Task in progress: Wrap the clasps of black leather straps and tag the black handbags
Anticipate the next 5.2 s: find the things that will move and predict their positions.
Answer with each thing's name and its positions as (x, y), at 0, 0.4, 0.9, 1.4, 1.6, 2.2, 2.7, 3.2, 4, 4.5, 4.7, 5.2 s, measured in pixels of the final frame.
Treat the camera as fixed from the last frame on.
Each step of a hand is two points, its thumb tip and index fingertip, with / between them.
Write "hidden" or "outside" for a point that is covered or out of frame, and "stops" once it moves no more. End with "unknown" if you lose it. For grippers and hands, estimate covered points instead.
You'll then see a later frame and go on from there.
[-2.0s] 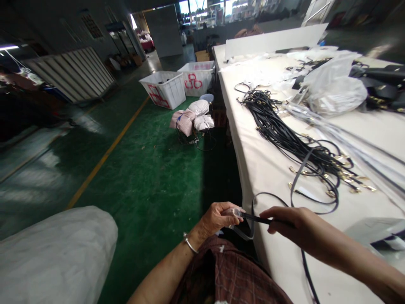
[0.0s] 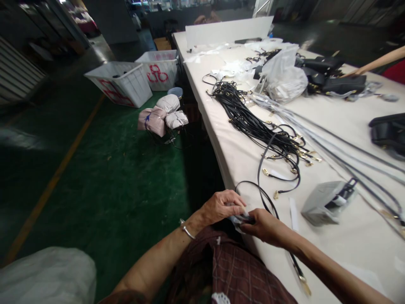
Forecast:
black leather strap with gold clasps: (251, 218) (251, 208) (244, 208) (249, 207) (248, 209) (250, 217) (257, 208) (250, 212) (240, 198) (229, 190) stops
translucent plastic sleeve: (239, 220) (211, 203) (228, 208) (233, 207) (231, 210) (235, 216) (235, 211) (240, 206) (235, 193) (226, 189) (221, 180) (225, 183)
left hand: (248, 213)/(247, 215) (252, 209)/(248, 211) (235, 194)/(230, 200) (235, 196)/(236, 199) (239, 195)/(236, 198) (241, 201)/(236, 207) (237, 200)/(234, 204) (233, 208)/(234, 210) (234, 197)/(239, 193) (227, 185)/(228, 190) (223, 180)/(225, 185) (227, 187)/(227, 185)
right hand: (242, 229)/(252, 231) (240, 221)/(245, 225) (246, 209)/(240, 213) (247, 197)/(252, 212) (245, 203)/(247, 211) (246, 209)/(247, 213) (240, 205)/(247, 222) (241, 213)/(242, 216) (239, 200)/(236, 200) (230, 192)/(229, 189) (230, 191)/(231, 202) (230, 189)/(228, 193)

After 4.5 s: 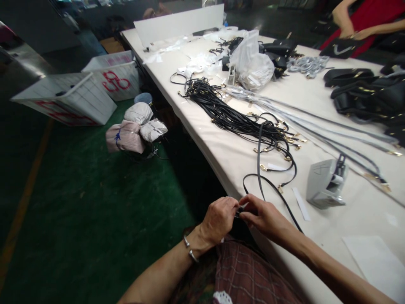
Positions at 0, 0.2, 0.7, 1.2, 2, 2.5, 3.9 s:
black leather strap with gold clasps: (241, 211) (240, 212) (243, 210) (240, 211) (236, 205) (238, 205) (238, 200)
translucent plastic sleeve: (237, 211) (228, 202) (234, 204) (233, 200) (227, 197) (226, 194) (222, 201)
left hand: (237, 206)/(240, 211) (231, 202)/(234, 207) (238, 211)/(238, 208) (234, 206)/(236, 209) (229, 203)/(227, 193) (231, 203)/(234, 207) (220, 195)/(223, 199)
right hand: (243, 214)/(239, 208) (243, 215)/(247, 225) (242, 211)/(239, 213) (244, 217)/(238, 213) (236, 210)/(230, 208) (239, 205)/(234, 203) (246, 199)/(258, 210)

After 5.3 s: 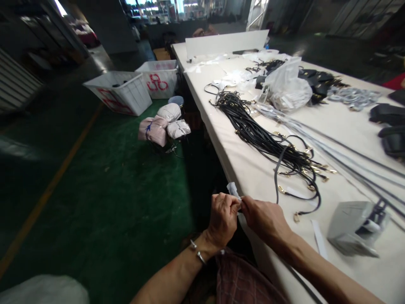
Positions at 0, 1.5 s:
black leather strap with gold clasps: (242, 208) (230, 211)
left hand: (236, 202)/(238, 207) (222, 204)/(226, 207)
right hand: (245, 205)/(244, 209) (232, 215)/(230, 210)

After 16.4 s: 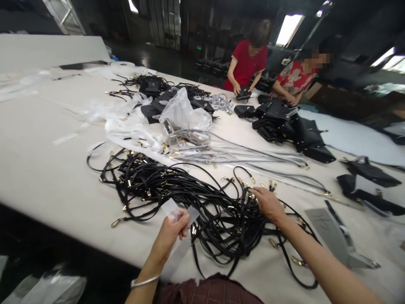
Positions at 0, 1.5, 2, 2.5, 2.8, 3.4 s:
translucent plastic sleeve: (179, 220) hidden hidden (325, 260) (351, 284) outside
black leather strap with gold clasps: hidden hidden (261, 211) (339, 268) outside outside

